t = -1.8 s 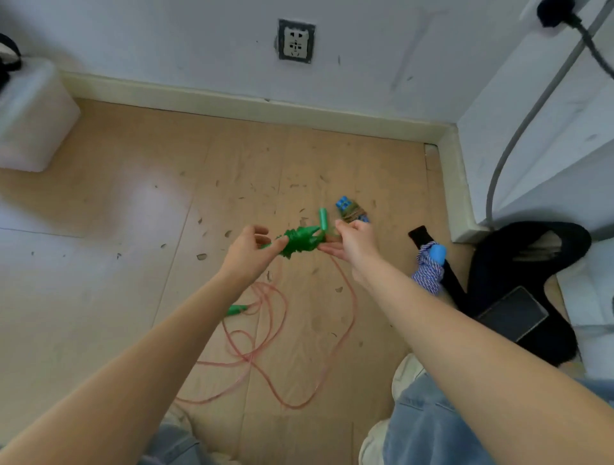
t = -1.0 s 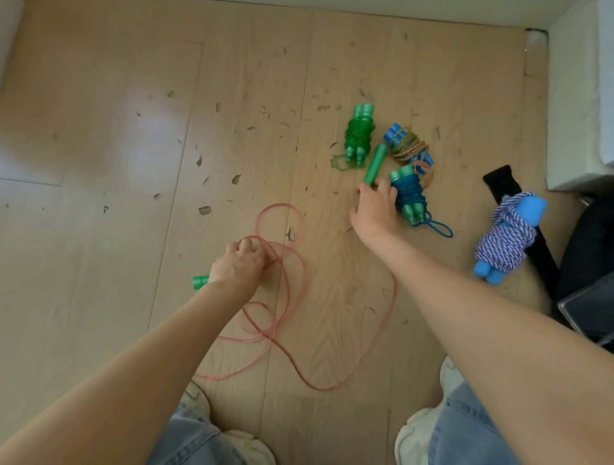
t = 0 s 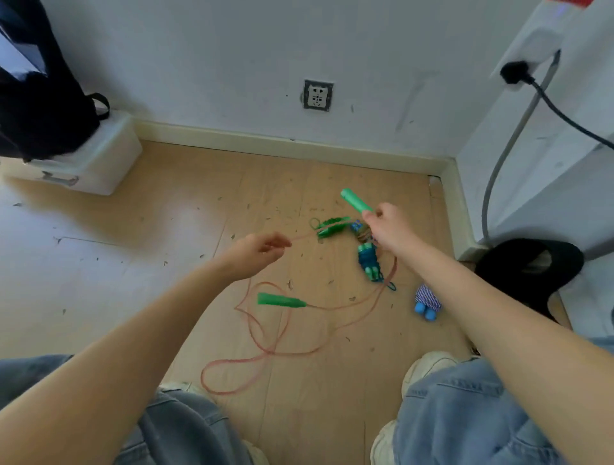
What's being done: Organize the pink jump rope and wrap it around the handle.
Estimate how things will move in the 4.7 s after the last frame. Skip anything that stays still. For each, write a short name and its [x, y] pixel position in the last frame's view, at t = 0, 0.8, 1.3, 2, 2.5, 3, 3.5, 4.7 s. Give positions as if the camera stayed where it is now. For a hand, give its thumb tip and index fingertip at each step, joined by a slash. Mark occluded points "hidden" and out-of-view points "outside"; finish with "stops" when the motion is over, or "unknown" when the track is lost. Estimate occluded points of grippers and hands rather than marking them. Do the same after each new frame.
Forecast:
pink jump rope with green handles: [305, 304] [343, 317] [313, 252] [316, 204] [309, 199] [298, 207] [307, 334] [359, 265]
left hand: [281, 248]/[289, 245] [342, 329]/[327, 321] [301, 264]/[304, 264] [315, 228]/[321, 228] [309, 215]/[315, 207] [294, 221]/[299, 220] [295, 341]/[305, 348] [338, 271]/[345, 267]
right hand: [363, 208]/[364, 218] [361, 315]/[355, 307] [325, 255]/[322, 247] [344, 191]/[325, 187] [354, 174]/[344, 184] [354, 206]/[355, 216] [321, 335]/[315, 317] [367, 221]/[375, 240]

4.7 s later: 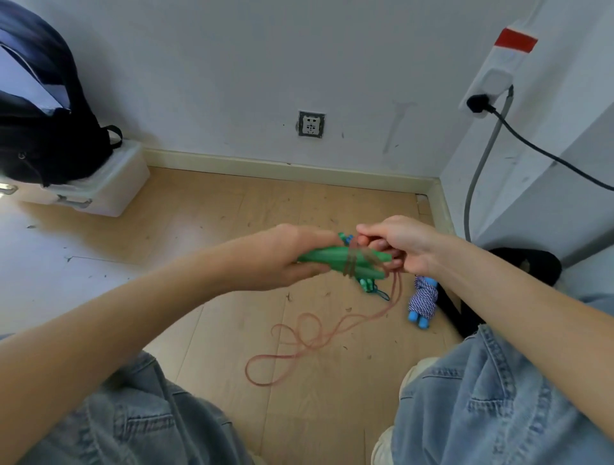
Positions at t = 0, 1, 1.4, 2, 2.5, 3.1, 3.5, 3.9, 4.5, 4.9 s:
pink jump rope with green handles: [347, 261] [280, 233] [339, 270] [275, 186] [330, 299] [347, 285] [333, 203] [359, 221] [339, 298] [349, 258]
left hand: [330, 265]/[335, 263] [270, 241]/[269, 236] [330, 281]/[346, 277] [275, 194]/[267, 191] [312, 300]/[319, 292] [335, 291]/[348, 292] [323, 221]/[328, 216] [345, 236]/[363, 198] [331, 301]/[334, 297] [331, 266]/[341, 266]
right hand: [354, 227]/[362, 242] [323, 222]/[337, 242] [329, 246]/[343, 270] [315, 234]/[336, 247] [330, 229]/[357, 247] [329, 216]/[360, 241] [327, 224]/[354, 248] [357, 184]/[361, 211] [329, 184]/[354, 217] [346, 191]/[358, 221]

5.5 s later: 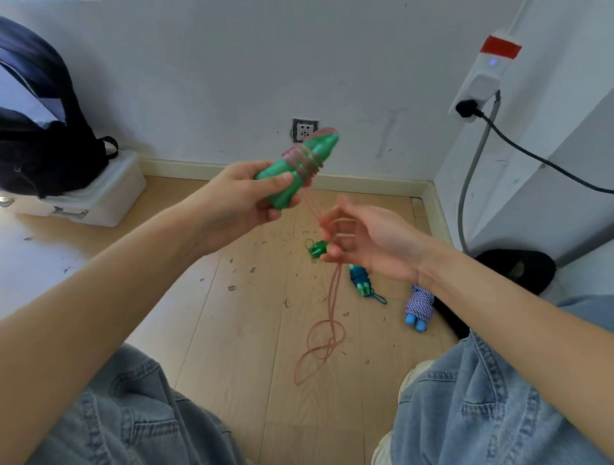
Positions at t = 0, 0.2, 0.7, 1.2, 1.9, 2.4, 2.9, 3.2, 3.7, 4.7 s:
pink jump rope with green handles: [299, 166] [280, 169] [331, 303] [296, 207] [347, 281] [264, 218] [358, 318] [308, 191] [316, 259] [281, 217]
left hand: [294, 179]/[305, 173] [277, 175]/[284, 179] [313, 302]/[318, 292] [290, 213]/[282, 218] [330, 283]/[338, 283] [254, 225]/[246, 223] [336, 317]/[344, 319] [294, 204]/[309, 198] [303, 260]/[302, 257] [269, 226]/[269, 222]
right hand: [330, 204]/[320, 229] [311, 221]/[320, 242] [339, 202]/[354, 230] [311, 248]/[329, 266] [342, 219]/[365, 233] [327, 224]/[370, 243] [323, 229]/[362, 245] [324, 230]/[346, 256] [328, 216]/[371, 232] [323, 206]/[353, 235]

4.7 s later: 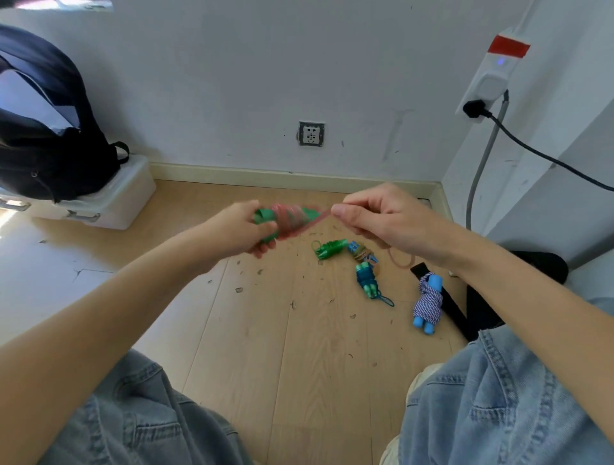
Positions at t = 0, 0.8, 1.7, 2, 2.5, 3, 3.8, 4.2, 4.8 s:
pink jump rope with green handles: [287, 220] [312, 186] [336, 222] [323, 207] [335, 206] [303, 204] [313, 226] [314, 226] [309, 213]
left hand: [275, 228]/[276, 225] [299, 198]/[309, 194] [351, 233]/[351, 224] [328, 196]/[348, 196] [341, 213]/[347, 202] [324, 214]/[305, 204] [335, 232]/[319, 232] [333, 234]/[313, 234] [332, 219]/[315, 216]
right hand: [329, 208]/[358, 237] [344, 188]/[351, 211] [344, 196]/[345, 219] [361, 172]/[361, 177] [369, 162]/[367, 172] [349, 182]/[343, 180] [340, 200]/[340, 210] [334, 175]/[320, 188] [341, 195]/[336, 196]

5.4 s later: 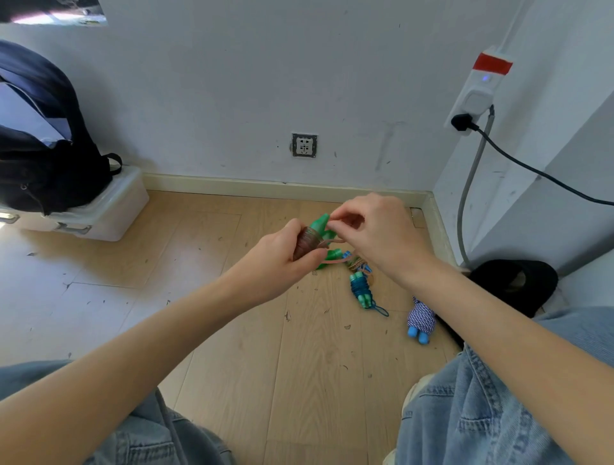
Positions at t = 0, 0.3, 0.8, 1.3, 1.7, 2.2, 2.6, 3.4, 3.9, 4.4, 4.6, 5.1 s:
pink jump rope with green handles: [308, 241] [311, 260] [322, 268] [305, 276] [316, 264] [299, 282] [306, 285] [282, 278] [310, 307] [331, 322] [334, 322] [342, 314]
dark blue jump rope with green handles: [361, 289] [361, 289] [361, 289] [361, 289] [361, 289] [361, 289] [361, 289] [361, 289] [361, 289] [361, 289] [367, 253] [368, 242]
left hand: [327, 248]/[313, 245] [324, 275]/[322, 256] [338, 285]/[325, 269] [325, 280]/[335, 282] [342, 259]/[342, 264] [321, 256]/[325, 280] [324, 266]/[324, 281] [308, 259]/[301, 269] [335, 279]/[334, 291] [352, 299]/[350, 305] [351, 299]/[351, 301] [361, 293]/[362, 289]
right hand: [326, 221]/[325, 218] [331, 256]/[324, 256] [357, 216]/[355, 223] [335, 244]/[336, 249] [365, 201]/[367, 207] [323, 233]/[333, 244] [354, 214]/[353, 231] [307, 253]/[315, 262] [349, 277]/[346, 277] [372, 295]/[376, 299] [376, 317]/[382, 313] [362, 290]/[360, 288]

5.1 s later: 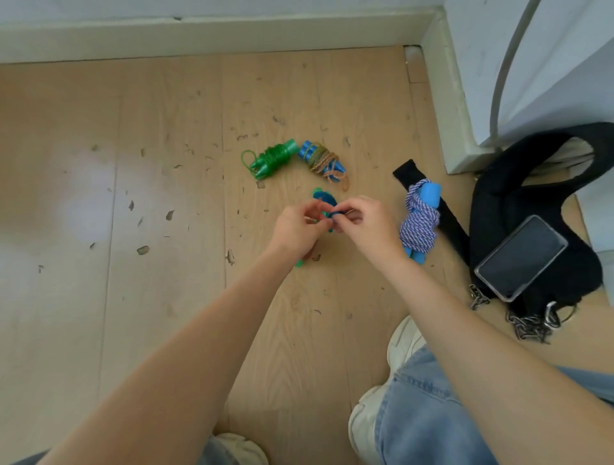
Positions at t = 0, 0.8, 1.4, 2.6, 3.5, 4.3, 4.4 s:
pink jump rope with green handles: [305, 256] [279, 261] hidden hidden hidden hidden hidden
dark blue jump rope with green handles: [326, 201] [293, 230] [234, 216] hidden hidden hidden hidden
striped jump rope with blue handles: [420, 221] [359, 245] [294, 240] [254, 226] [229, 228] [227, 219] [229, 216]
left hand: [332, 220]/[333, 213] [288, 210]/[289, 220] [284, 220]/[284, 223] [253, 214]/[257, 201] [263, 208]/[252, 185] [263, 210]/[241, 174] [261, 204]/[243, 174]
right hand: [333, 216]/[329, 211] [347, 262]/[348, 227] [305, 246]/[289, 213] [264, 221]/[257, 208] [271, 187]/[263, 183] [267, 198]/[274, 180] [279, 180]/[293, 164]

